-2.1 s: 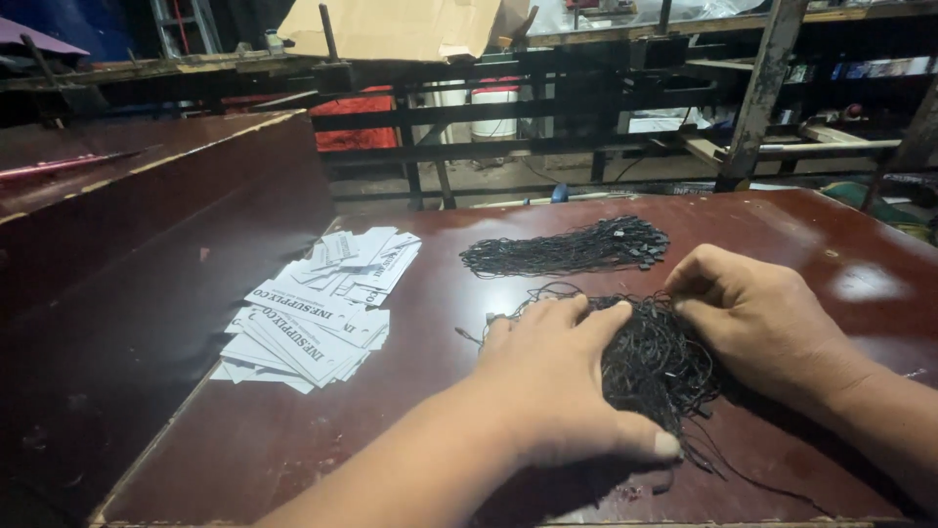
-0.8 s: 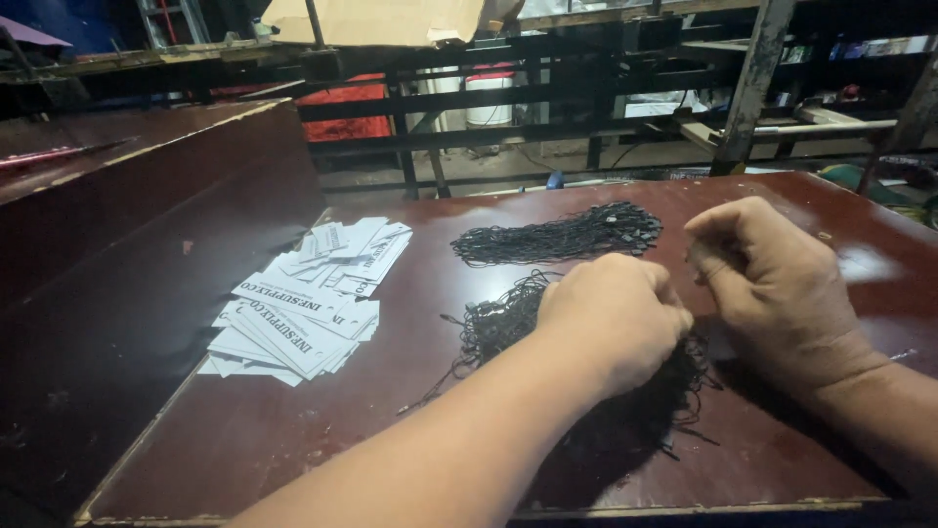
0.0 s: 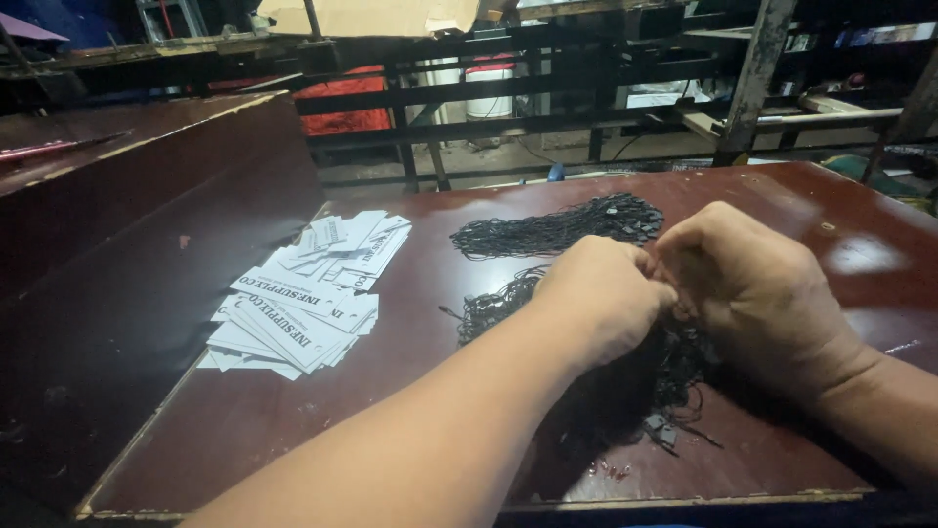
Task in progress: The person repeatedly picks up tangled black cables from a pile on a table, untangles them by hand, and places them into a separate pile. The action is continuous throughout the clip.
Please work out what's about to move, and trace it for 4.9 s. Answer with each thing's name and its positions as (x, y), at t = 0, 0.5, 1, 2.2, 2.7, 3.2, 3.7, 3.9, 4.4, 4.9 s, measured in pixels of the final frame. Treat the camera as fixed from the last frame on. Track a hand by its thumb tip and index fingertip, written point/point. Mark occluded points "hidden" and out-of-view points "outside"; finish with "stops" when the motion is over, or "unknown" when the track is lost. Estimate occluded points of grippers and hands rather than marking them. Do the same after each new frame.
black tag cord: (663, 279) (623, 244) (612, 247) (596, 247) (597, 222) (588, 249) (573, 257) (566, 258) (553, 265) (554, 263)
left hand: (676, 302)/(667, 310) (595, 227)/(593, 238) (581, 230)/(568, 245) (536, 215)/(542, 229) (522, 191)/(514, 217) (483, 257)/(485, 279) (466, 256)/(465, 279) (461, 259)/(463, 278) (421, 271)/(439, 251) (459, 278)/(461, 296)
right hand: (663, 259)/(665, 262) (690, 253)/(667, 246) (672, 268)/(657, 262) (667, 268)/(651, 264) (699, 247)/(682, 244) (697, 247)/(687, 250) (677, 256)/(674, 265) (660, 256)/(666, 270) (659, 251)/(650, 255) (639, 255)/(633, 257)

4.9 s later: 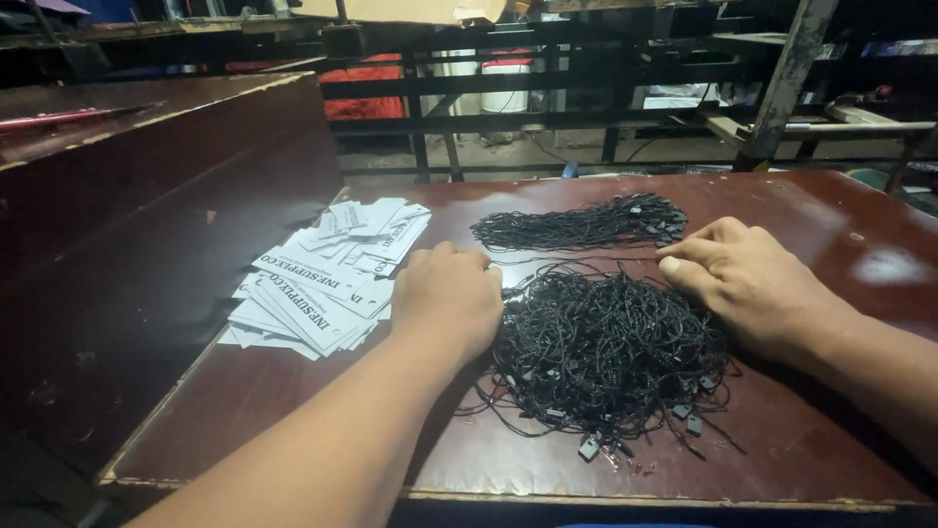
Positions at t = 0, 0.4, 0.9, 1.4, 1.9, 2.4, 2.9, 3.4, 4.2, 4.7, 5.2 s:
left hand: (483, 269)/(482, 288) (483, 268)/(479, 281) (512, 266)/(484, 260) (520, 268)/(484, 260) (520, 267)/(485, 254) (529, 261)/(486, 251) (499, 222)/(483, 225) (594, 318)/(557, 297) (577, 293)/(537, 305) (495, 284)/(496, 300) (532, 285)/(511, 306)
right hand: (667, 256)/(659, 258) (667, 260)/(660, 258) (671, 262)/(666, 254) (666, 259)/(668, 246) (666, 268)/(660, 245) (651, 269)/(657, 238) (673, 242)/(676, 234) (658, 306)/(655, 313) (669, 297)/(665, 307) (673, 294)/(672, 307) (669, 296)/(683, 303)

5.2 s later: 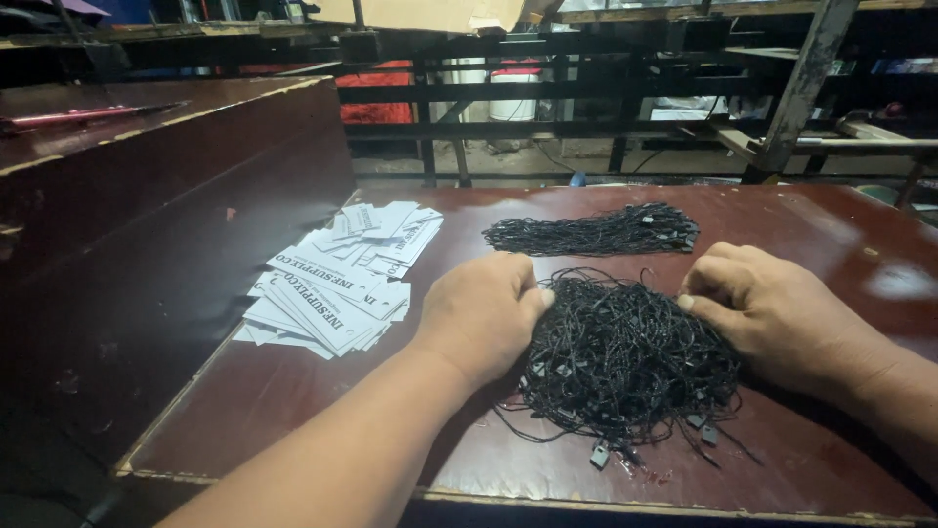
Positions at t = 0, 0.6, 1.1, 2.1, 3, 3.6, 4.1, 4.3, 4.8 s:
black tag cord: hidden hidden (675, 279) (681, 280) (691, 279) (690, 280) (706, 268) (709, 269) (691, 216)
left hand: (546, 289)/(524, 310) (521, 275)/(507, 289) (521, 274)/(509, 293) (523, 274)/(508, 294) (524, 275)/(509, 293) (600, 250)/(577, 217) (720, 299)/(702, 290) (729, 308)/(723, 263) (619, 200)/(624, 206)
right hand: (682, 304)/(695, 311) (686, 313)/(676, 314) (693, 289)/(694, 289) (705, 273)/(701, 284) (721, 282)/(704, 273) (711, 269)/(703, 257) (693, 262)/(720, 246) (699, 254)/(723, 248) (774, 234)/(782, 220)

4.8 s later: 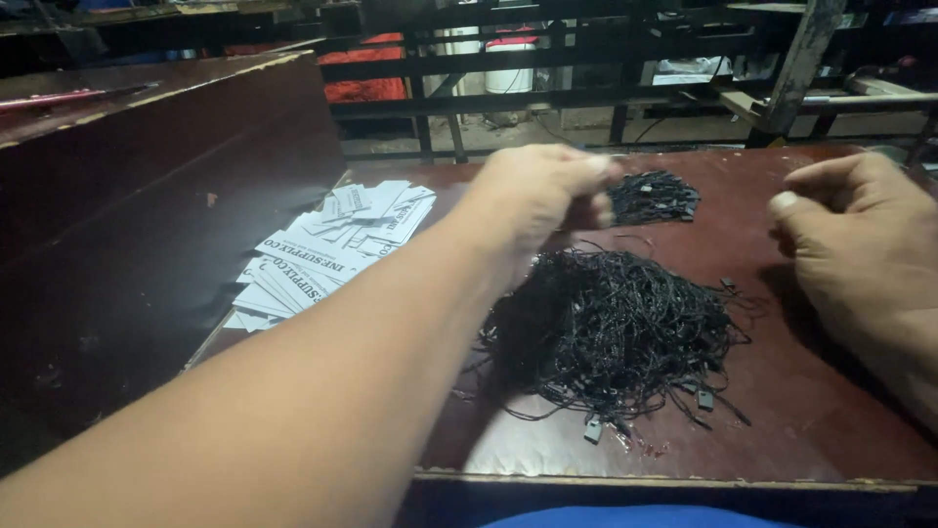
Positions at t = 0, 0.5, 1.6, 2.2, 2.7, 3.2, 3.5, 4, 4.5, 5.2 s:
black tag cord: (689, 183) (624, 240) (588, 243) (592, 242) (594, 232) hidden hidden hidden hidden hidden
left hand: (612, 169)/(618, 176) (572, 234)/(565, 255) (453, 254)/(475, 228) (497, 244)/(490, 276) (533, 234)/(499, 235) (537, 231)/(491, 219) (539, 234)/(491, 219) (537, 231)/(490, 215) (511, 211)/(495, 205) (512, 230)/(494, 269)
right hand: (777, 198)/(786, 184) (680, 240)/(674, 229) (717, 239)/(696, 233) (680, 234)/(683, 258) (683, 228)/(680, 227) (668, 240)/(670, 218) (667, 239)/(666, 219) (674, 244)/(668, 218) (708, 275)/(700, 281) (710, 282)/(708, 297)

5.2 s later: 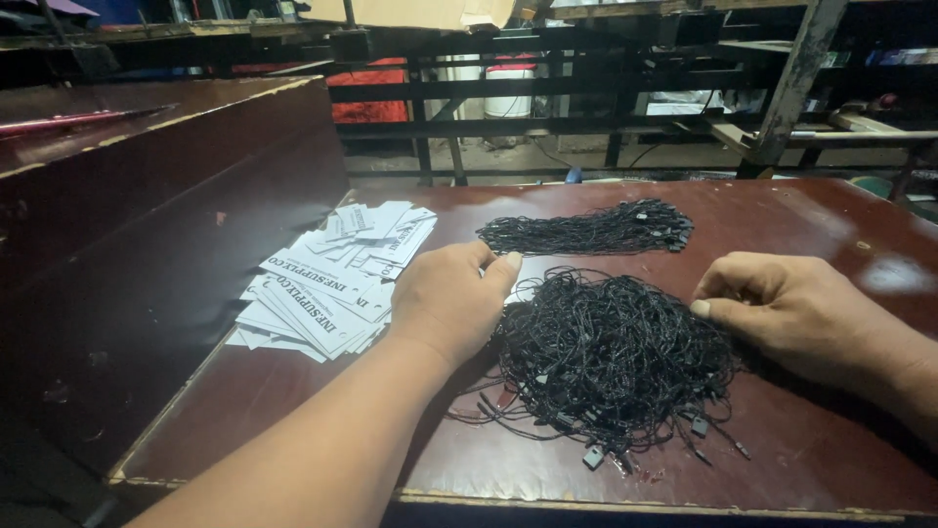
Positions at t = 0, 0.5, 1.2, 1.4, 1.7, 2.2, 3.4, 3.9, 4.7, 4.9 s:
black tag cord: hidden (718, 315) (720, 294) (707, 282) (694, 276) (672, 270) (670, 227) (606, 255) (583, 270) (587, 268)
left hand: (512, 253)/(494, 290) (507, 259)/(497, 285) (555, 240)/(557, 242) (678, 260)/(646, 187) (680, 268)/(674, 279) (727, 220)/(714, 226) (603, 171)/(616, 179) (527, 248)/(532, 264) (457, 272)/(476, 249) (482, 264)/(487, 248)
right hand: (703, 308)/(701, 322) (706, 298)/(713, 310) (726, 281)/(713, 275) (699, 266)/(686, 239) (682, 217)/(678, 224) (654, 212)/(652, 210) (730, 229)/(732, 243) (692, 244)/(691, 259) (698, 249)/(690, 257) (697, 267)/(685, 255)

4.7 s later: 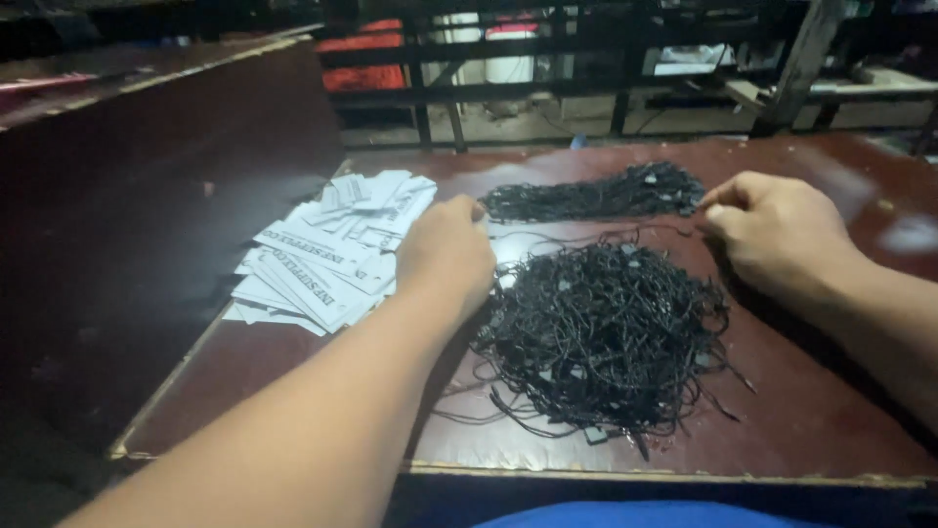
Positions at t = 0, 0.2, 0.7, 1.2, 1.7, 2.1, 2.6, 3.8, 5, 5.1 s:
left hand: (457, 238)/(478, 214) (484, 230)/(489, 213) (512, 233)/(495, 216) (519, 233)/(494, 225) (529, 225)/(490, 213) (494, 194)/(494, 191) (555, 242)/(534, 260) (532, 254)/(515, 271) (511, 237)/(505, 260) (510, 237)/(504, 261)
right hand: (712, 211)/(703, 220) (711, 230)/(697, 218) (684, 246)/(681, 242) (673, 228)/(683, 215) (666, 228)/(678, 203) (700, 224)/(692, 226) (675, 276)/(678, 287) (681, 273)/(674, 279) (697, 257)/(695, 249) (695, 247)/(703, 251)

